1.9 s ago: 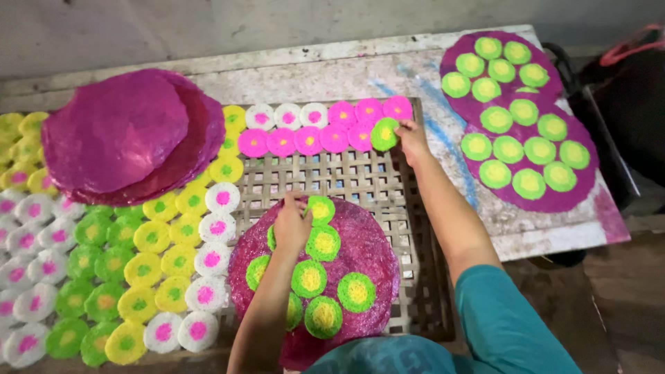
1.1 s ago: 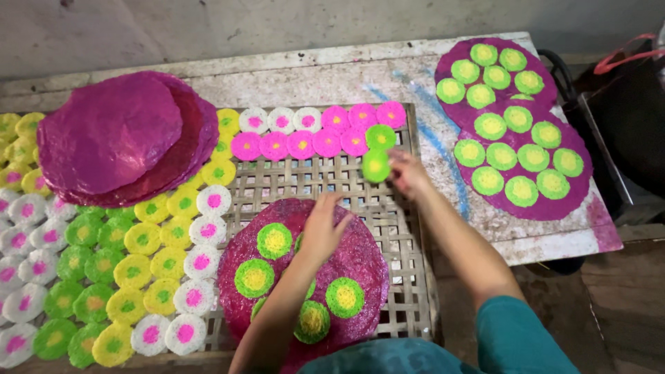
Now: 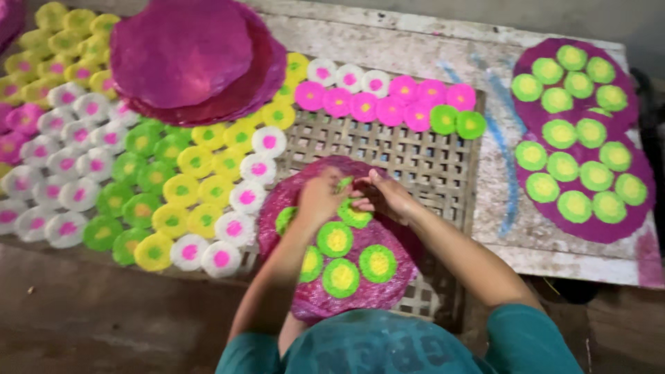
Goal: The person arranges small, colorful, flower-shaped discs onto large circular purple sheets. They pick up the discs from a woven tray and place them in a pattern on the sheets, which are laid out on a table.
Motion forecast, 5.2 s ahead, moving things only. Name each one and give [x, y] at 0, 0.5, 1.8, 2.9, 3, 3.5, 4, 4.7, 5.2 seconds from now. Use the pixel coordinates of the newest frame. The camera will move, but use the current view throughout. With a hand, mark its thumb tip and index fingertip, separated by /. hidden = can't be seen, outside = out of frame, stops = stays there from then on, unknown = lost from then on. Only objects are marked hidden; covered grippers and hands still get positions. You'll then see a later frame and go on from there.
green disc with yellow center: [346, 187] [310, 116] stops
green disc with yellow center: [288, 221] [301, 223] [336, 125] stops
green disc with yellow center: [355, 212] [355, 212] [355, 212] [365, 129] stops
green disc with yellow center: [335, 239] [335, 239] [337, 238] [367, 212] [366, 213] [388, 152] [389, 133] stops
green disc with yellow center: [377, 264] [377, 264] [377, 264] [377, 264] [377, 264] [377, 264] [377, 264] [377, 264] [380, 239]
left hand: [351, 188]/[340, 179] [308, 213]/[309, 195] [333, 235]/[332, 214] [355, 211]/[355, 200] [359, 213]/[359, 205] [371, 139]/[367, 124] [370, 129]/[371, 121] [341, 256]/[346, 235] [335, 269]/[337, 259]
right hand: [375, 175]/[359, 186] [315, 115]/[318, 103] [344, 123]/[346, 109] [369, 127]/[372, 114] [365, 131]/[370, 116] [392, 150]/[391, 138] [393, 132]/[398, 123] [387, 160]/[392, 139] [380, 243]/[382, 237]

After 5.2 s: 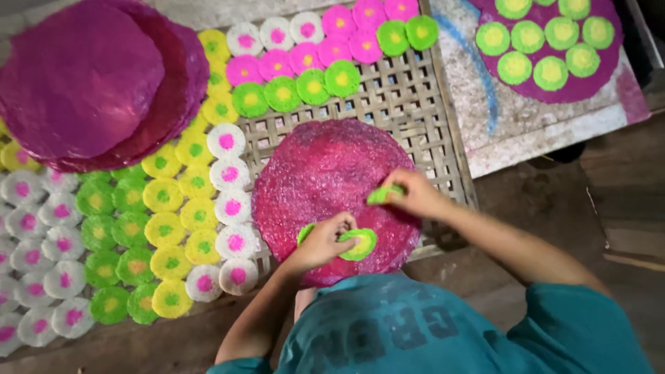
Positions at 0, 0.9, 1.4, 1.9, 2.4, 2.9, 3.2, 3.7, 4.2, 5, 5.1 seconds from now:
green disc with yellow center: [386, 193] [373, 73] stops
green disc with yellow center: [357, 244] [350, 137] [396, 68] stops
green disc with yellow center: [309, 237] [309, 237] [328, 238] [353, 196] [421, 63] [430, 66] [438, 53] stops
glossy dark magenta round sheet: [337, 199] [337, 199] [337, 199] [350, 179] [351, 200] [348, 198] [202, 187] [6, 191] stops
purple round sheet: hidden hidden hidden [400, 286] [400, 286] [400, 286] [400, 286] [313, 228] [321, 233] [107, 259] [85, 263]
pink disc with yellow center: hidden hidden hidden hidden hidden hidden [385, 162] [385, 162] [384, 165] [146, 194] [126, 219]
pink disc with yellow center: hidden hidden hidden hidden hidden hidden [354, 142] [354, 142] [352, 146] [112, 182] [94, 200]
pink disc with yellow center: hidden hidden hidden hidden hidden hidden [325, 167] [325, 167] [328, 167] [113, 189] [96, 202]
pink disc with yellow center: hidden hidden hidden hidden hidden hidden [405, 193] [405, 193] [404, 196] [173, 225] [146, 246]
pink disc with yellow center: hidden hidden hidden hidden hidden hidden [357, 188] [357, 188] [355, 191] [126, 233] [98, 246]
pink disc with yellow center: hidden hidden hidden [384, 231] [384, 231] [384, 231] [384, 231] [384, 231] [383, 231] [169, 266] [136, 278]
pink disc with yellow center: hidden hidden hidden hidden hidden hidden [304, 200] [304, 200] [309, 198] [87, 230] [59, 237]
pink disc with yellow center: hidden hidden hidden hidden hidden hidden [316, 237] [316, 237] [317, 236] [104, 275] [71, 280]
pink disc with yellow center: hidden hidden hidden [351, 249] [351, 249] [351, 249] [351, 249] [351, 249] [348, 251] [112, 309] [73, 317]
left hand: [357, 242]/[354, 232] [366, 151]/[356, 136] [327, 238]/[318, 225] [372, 185]/[361, 177] [305, 203]/[275, 182] [279, 194]/[265, 183] [122, 241]/[106, 236] [229, 217]/[220, 191] [280, 189]/[268, 179] outside outside
right hand: [388, 198]/[387, 191] [368, 131]/[355, 137] [405, 66]/[405, 56] [381, 167]/[365, 179] [438, 58]/[441, 43] [440, 71]/[457, 43] [394, 143]/[398, 121] [406, 188]/[423, 178] [414, 199]/[424, 196] [192, 229]/[196, 210] [167, 247]/[169, 226]

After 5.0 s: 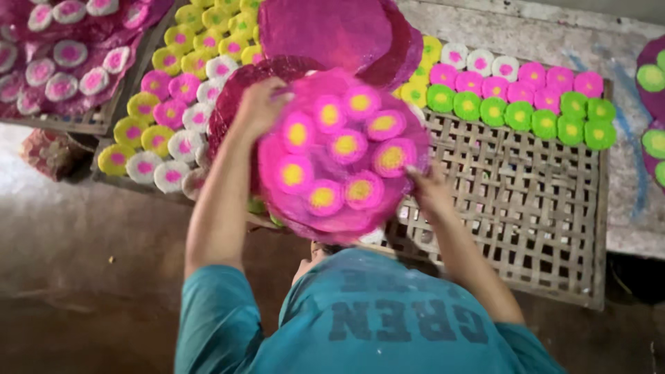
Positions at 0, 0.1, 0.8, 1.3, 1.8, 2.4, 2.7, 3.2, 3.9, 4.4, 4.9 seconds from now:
purple round sheet: [343, 156] [305, 154] stops
pink disc with yellow center: [384, 124] [347, 137] [401, 120] [440, 117] [444, 108] stops
pink disc with yellow center: [361, 103] [331, 112] [333, 108] [355, 107] [419, 146] [433, 138] stops
pink disc with yellow center: [329, 113] [302, 118] [293, 115] [293, 115] [293, 115] [309, 110] [392, 164] [422, 167] [429, 159] stops
pink disc with yellow center: [393, 158] [352, 165] [353, 165] [353, 165] [353, 165] [353, 165] [353, 165] [356, 167] [407, 188] [415, 183] [415, 183]
pink disc with yellow center: [347, 146] [312, 148] [315, 139] [315, 139] [315, 139] [315, 139] [315, 139] [315, 139] [317, 138] [355, 157] [401, 221]
pink disc with yellow center: [363, 190] [321, 188] [322, 187] [322, 187] [322, 187] [322, 187] [322, 187] [322, 187] [322, 187] [326, 185] [330, 184]
pink disc with yellow center: [298, 133] [268, 129] [263, 127] stops
pink disc with yellow center: [294, 173] [261, 166] [255, 165] stops
pink disc with yellow center: [324, 196] [284, 190] [288, 180] stops
left hand: [290, 97]/[287, 87] [265, 93]/[259, 78] [326, 107]/[320, 94] [356, 101]/[350, 90] [370, 120]/[362, 99] [317, 115]/[310, 106] [391, 169]/[385, 151] [353, 163]/[346, 147] [320, 136]/[314, 109] [359, 161]/[360, 150] [334, 177]/[338, 151]
right hand: [407, 169]/[412, 156] [369, 174]/[376, 159] [412, 119]/[412, 119] [443, 116]/[454, 109] [436, 139]/[430, 134] [434, 133]/[445, 121] [412, 157]/[403, 151] [429, 163]/[439, 149] [413, 194]/[421, 182] [406, 189]/[395, 184] [410, 221]/[416, 205]

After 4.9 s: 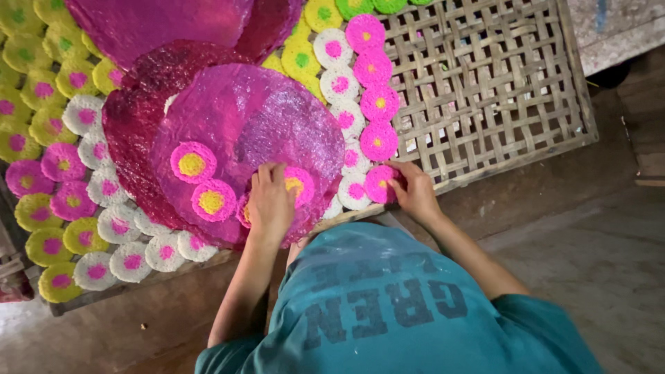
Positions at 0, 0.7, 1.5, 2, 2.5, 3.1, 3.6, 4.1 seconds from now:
purple round sheet: [247, 152] [247, 152] [247, 152] [247, 152] [247, 152] [270, 141] [306, 125] [267, 120]
pink disc with yellow center: [296, 187] [361, 155] [401, 19] [400, 35] stops
pink disc with yellow center: [193, 162] [193, 162] [201, 154] [284, 96] [402, 62] [409, 72] stops
pink disc with yellow center: [213, 199] [213, 199] [213, 199] [213, 199] [220, 192] [255, 179] [298, 172] [410, 110]
left hand: [296, 190]/[284, 163] [355, 173]/[341, 156] [200, 165]/[185, 169] [292, 112]/[275, 99] [226, 186]/[200, 170] [252, 159]/[246, 160] [275, 183]/[251, 132] [234, 166]/[193, 143]
right hand: [391, 183]/[389, 165] [374, 152]/[365, 151] [401, 19]/[402, 11] [365, 76]/[354, 82] [404, 64]/[408, 52] [313, 170]/[304, 162] [308, 156]/[300, 152] [425, 101]/[419, 93]

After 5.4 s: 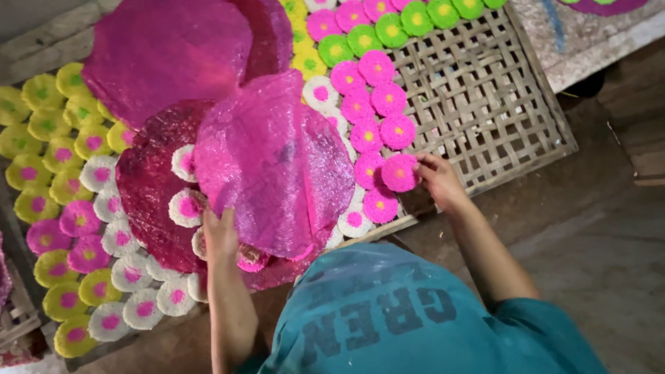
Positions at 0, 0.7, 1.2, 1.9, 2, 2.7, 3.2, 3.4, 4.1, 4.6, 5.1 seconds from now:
purple round sheet: [274, 166] [201, 93] [126, 60] [114, 66] stops
translucent pink round sheet: [203, 223] [203, 223] [203, 223] [203, 223] [203, 223] [203, 223] [262, 207] [273, 176] [348, 144] stops
white disc with pink center: [232, 152] [232, 152] [232, 152] [306, 145] [374, 159] [423, 207] [411, 195] [411, 195] hidden hidden hidden
white disc with pink center: hidden hidden [275, 174] [275, 174] [275, 174] [296, 174] [270, 164] [288, 141] [366, 85] [407, 55] [408, 46]
white disc with pink center: [186, 163] [186, 163] [186, 163] [186, 163] [186, 163] [186, 163] [186, 163] [220, 129] [334, 72] [338, 67] [383, 50]
white disc with pink center: [220, 184] [220, 184] [220, 184] [220, 184] [220, 184] [220, 184] [220, 184] [249, 157] [347, 108] stops
white disc with pink center: [188, 208] [188, 208] [188, 208] [188, 208] [188, 208] [188, 208] [188, 208] [220, 174] [271, 136] [299, 115] [299, 115]
white disc with pink center: [203, 244] [203, 244] [203, 244] [203, 244] [203, 244] [203, 244] [203, 244] [238, 209] [291, 158] stops
pink disc with white center: [250, 257] [250, 257] [250, 257] [250, 257] [250, 257] [250, 257] [250, 257] [274, 226] [330, 177] stops
left hand: [230, 210]/[209, 197] [96, 87]/[70, 56] [80, 91]/[29, 106] [306, 157]/[300, 151] [377, 182]/[368, 165] [342, 187]/[322, 173] [286, 176]/[281, 171] [304, 162]/[301, 160] [328, 108]/[316, 94] [334, 79]/[325, 76] [391, 59]/[383, 52]
right hand: [413, 165]/[410, 160] [414, 155]/[422, 135] [383, 162]/[384, 143] [369, 162]/[357, 158] [393, 157]/[381, 157] [431, 202]/[431, 187] [454, 174]/[454, 160] [472, 141]/[471, 131] [392, 136]/[394, 123] [413, 51]/[413, 40] [406, 43]/[406, 39]

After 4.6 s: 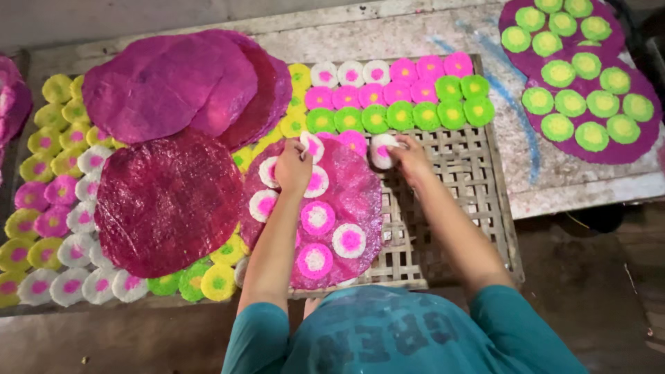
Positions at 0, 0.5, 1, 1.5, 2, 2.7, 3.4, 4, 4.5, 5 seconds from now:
white disc with pink center: [311, 146] [345, 145] [416, 145] [419, 139] [412, 139] stops
white disc with pink center: [314, 181] [314, 181] [327, 181] [332, 175] [350, 165] [432, 141] [446, 135] stops
white disc with pink center: [272, 172] [272, 172] [272, 172] [272, 172] [272, 172] [282, 170] [455, 147] [478, 133] stops
pink disc with white center: [317, 217] [317, 217] [317, 217] [317, 217] [317, 217] [317, 217] [317, 217] [332, 201] [476, 135] [486, 141]
left hand: [307, 155]/[300, 150] [351, 154]/[346, 146] [318, 185]/[316, 166] [331, 174]/[325, 167] [353, 171]/[350, 161] [284, 173]/[267, 158] [345, 194]/[328, 169] [350, 198]/[344, 200] [366, 238]/[359, 213] [366, 231]/[361, 223]
right hand: [389, 149]/[393, 140] [379, 142]/[381, 139] [419, 143]/[419, 135] [418, 139]/[420, 130] [410, 142]/[417, 129] [435, 139]/[440, 131] [454, 146]/[454, 138] [447, 139]/[447, 140] [493, 135]/[491, 131] [472, 152]/[477, 148]

